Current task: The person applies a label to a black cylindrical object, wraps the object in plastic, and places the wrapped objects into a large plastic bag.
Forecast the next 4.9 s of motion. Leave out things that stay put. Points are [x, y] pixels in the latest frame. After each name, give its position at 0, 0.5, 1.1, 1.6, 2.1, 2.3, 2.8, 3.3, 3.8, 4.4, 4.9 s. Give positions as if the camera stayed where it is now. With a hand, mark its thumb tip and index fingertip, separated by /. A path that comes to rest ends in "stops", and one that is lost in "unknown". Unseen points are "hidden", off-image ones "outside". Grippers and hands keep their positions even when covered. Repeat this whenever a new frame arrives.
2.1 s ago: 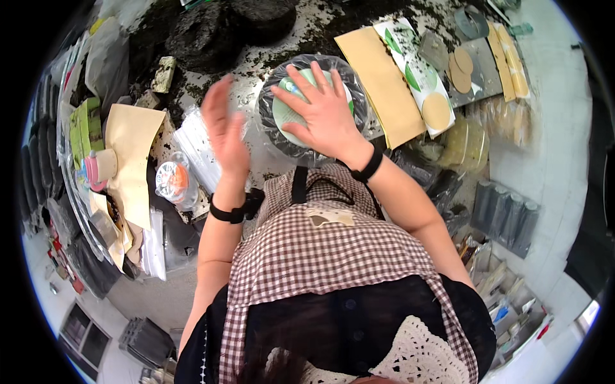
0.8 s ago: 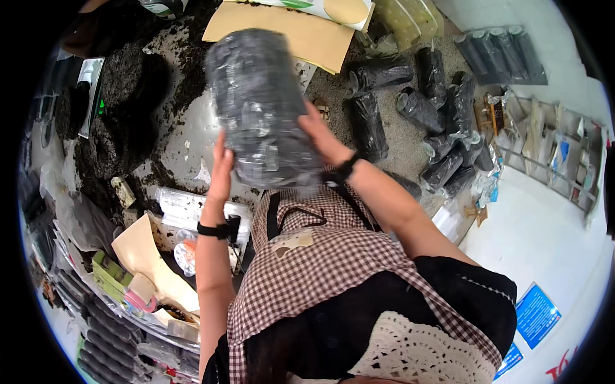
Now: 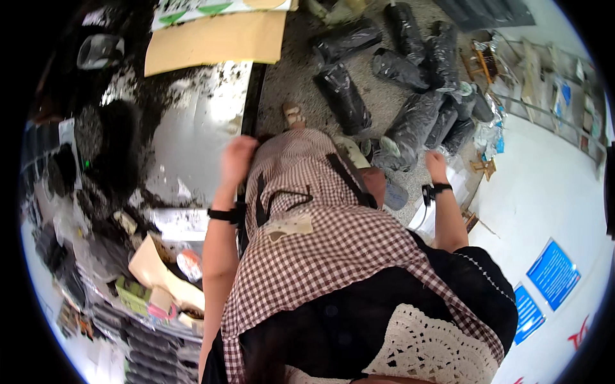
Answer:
clear plastic bag: hidden [195, 219] [192, 222] [184, 251] [189, 225] [183, 232] [136, 242] [118, 122] [171, 88] [181, 165] [187, 195]
left hand: [251, 145]/[252, 145] [218, 226]/[214, 232] [201, 246]/[205, 245] [185, 255]/[190, 254] [193, 277]/[189, 274] [190, 273]/[189, 269] [211, 201]/[203, 197] [160, 220]/[165, 198] [163, 203]/[176, 204] [187, 218]/[188, 216] [210, 227]/[214, 227]
right hand: [425, 153]/[426, 152] [284, 126]/[286, 130] [226, 215]/[216, 207] [192, 247]/[195, 243] [191, 186]/[191, 182] [191, 263]/[182, 249] [97, 323]/[100, 319] unknown

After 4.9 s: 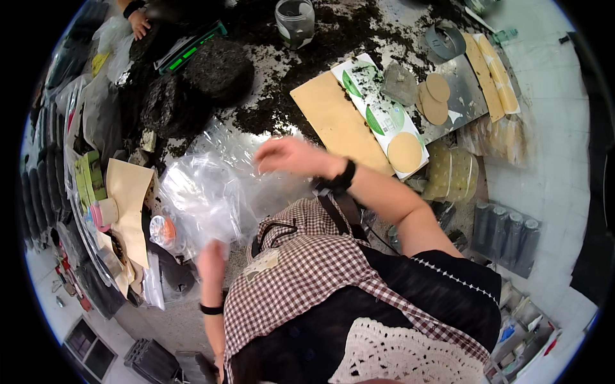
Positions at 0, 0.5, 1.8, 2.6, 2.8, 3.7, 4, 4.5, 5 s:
clear plastic bag: [211, 197] [211, 200] [201, 188] [201, 188] [201, 188] [189, 200] [180, 191] [226, 226] [242, 187]
stack of black seaweed discs: [219, 69] [219, 69] [226, 72] [267, 172] [253, 176] [316, 172] [339, 143] [225, 166] [243, 190]
round printed label card: [437, 87] [434, 85] [209, 74] [240, 188] [206, 203] hidden hidden hidden hidden
left hand: [218, 251]/[219, 252] [202, 211]/[209, 202] [216, 88]/[223, 93] [237, 177]/[249, 174] [218, 180]/[237, 176] [139, 236]/[130, 227] [165, 222]/[152, 210] [172, 244]/[152, 230] [309, 180]/[315, 160]
right hand: [269, 163]/[262, 158] [425, 88]/[440, 85] [231, 59]/[238, 45] [268, 141]/[265, 137] [296, 195]/[237, 167] [327, 170]/[305, 153] [361, 134]/[340, 114] [272, 177]/[258, 121] [264, 170]/[257, 171]

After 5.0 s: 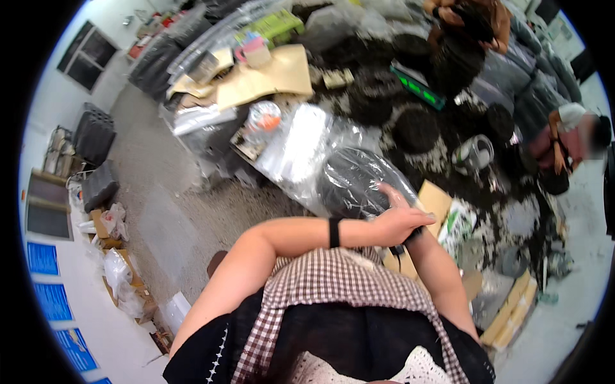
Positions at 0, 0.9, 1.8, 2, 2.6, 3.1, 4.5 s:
clear plastic bag: [363, 180] [370, 191] [372, 156] [372, 156] [366, 158] [372, 175] [383, 199]
stack of black seaweed discs: [354, 182] [363, 235] [367, 206] [367, 206] [367, 206] [367, 206] hidden
stack of black seaweed discs: [373, 94] [373, 94] [372, 100] [378, 102] [406, 90] [381, 157] [370, 195]
left hand: [415, 224]/[432, 219] [385, 214]/[417, 196] [352, 87]/[363, 104] [360, 94]/[364, 115] [349, 102]/[348, 99] [358, 121]/[357, 107] [404, 180]/[427, 160]
right hand: [384, 192]/[378, 187] [365, 212]/[361, 201] [378, 83]/[379, 95] [386, 83]/[386, 92] [434, 92]/[423, 92] [388, 173]/[376, 140] [391, 198]/[387, 177]

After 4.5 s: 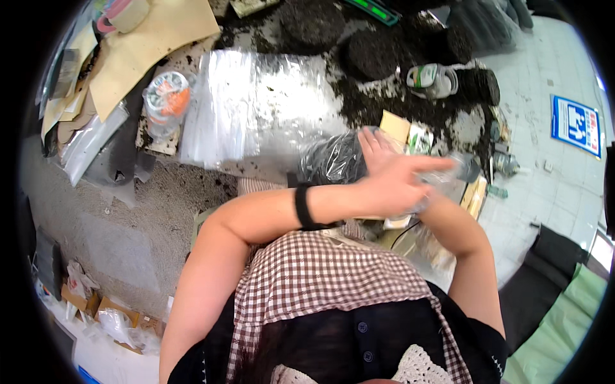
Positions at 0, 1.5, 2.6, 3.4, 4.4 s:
clear plastic bag: [360, 161] [362, 151] [373, 211] [401, 214] [391, 172]
stack of black seaweed discs: [344, 158] [371, 181] hidden hidden hidden
stack of black seaweed discs: [310, 23] [466, 91] [381, 228] hidden [435, 158]
stack of black seaweed discs: [370, 55] [370, 55] [370, 55] [370, 55] [358, 62]
left hand: [428, 196]/[454, 172] [365, 90]/[368, 67] [409, 170]/[424, 149] [489, 196]/[503, 170] [407, 219]/[379, 140]
right hand: [373, 163]/[364, 138] [465, 113]/[454, 94] [399, 216]/[374, 193] [383, 168]/[373, 152] [369, 70]/[365, 76]

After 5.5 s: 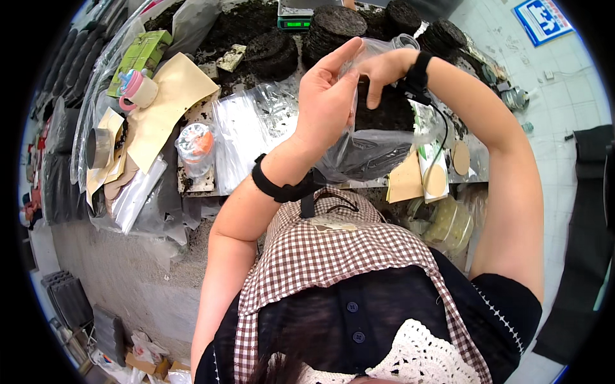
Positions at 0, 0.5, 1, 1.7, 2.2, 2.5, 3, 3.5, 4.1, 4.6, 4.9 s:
clear plastic bag: [370, 144] [356, 114] [396, 146] [347, 131] [356, 124] [355, 133] [355, 128] [361, 137] [359, 133] [366, 128] [364, 126]
stack of black seaweed discs: [384, 108] [363, 93] hidden hidden hidden hidden hidden hidden hidden hidden hidden
left hand: [353, 73]/[355, 44] [339, 56]/[332, 25] [380, 74]/[372, 39] [322, 101]/[332, 91] [305, 82]/[305, 89] [320, 87]/[337, 93] [350, 105]/[341, 94] [355, 119]/[352, 97] [345, 106]/[354, 100] [358, 104]/[352, 111] [359, 104]/[357, 104]
right hand: [373, 110]/[343, 93] [412, 126]/[386, 67] [401, 160]/[391, 95] [381, 113]/[375, 113] [386, 96]/[363, 79] [372, 106]/[354, 95] [350, 110]/[339, 100] [369, 128]/[363, 115] [374, 132]/[374, 119] [394, 121]/[375, 111] [362, 120]/[348, 122]

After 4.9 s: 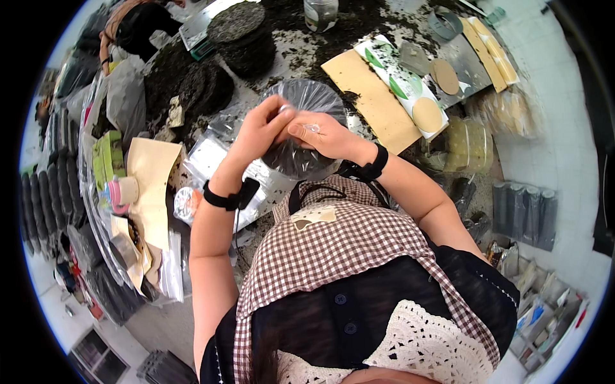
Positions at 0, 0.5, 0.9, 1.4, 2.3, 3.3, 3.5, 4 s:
clear plastic bag: [303, 130] [303, 134] [300, 146] [313, 119] [308, 128] [291, 128] [294, 134] [320, 147]
round green sticker: hidden hidden hidden hidden [401, 87] [312, 116] [316, 113] hidden
left hand: [286, 109]/[286, 109] [307, 124]/[288, 90] [282, 114]/[287, 102] [311, 131]/[312, 110] [315, 141]/[307, 114] [315, 135]/[288, 97] [240, 142]/[216, 124] [256, 152]/[249, 155]
right hand: [293, 130]/[284, 136] [310, 114]/[306, 111] [297, 110]/[299, 106] [359, 99]/[351, 91] [412, 79]/[413, 83] [293, 128]/[287, 97] [303, 137]/[288, 114] [377, 116]/[388, 102]

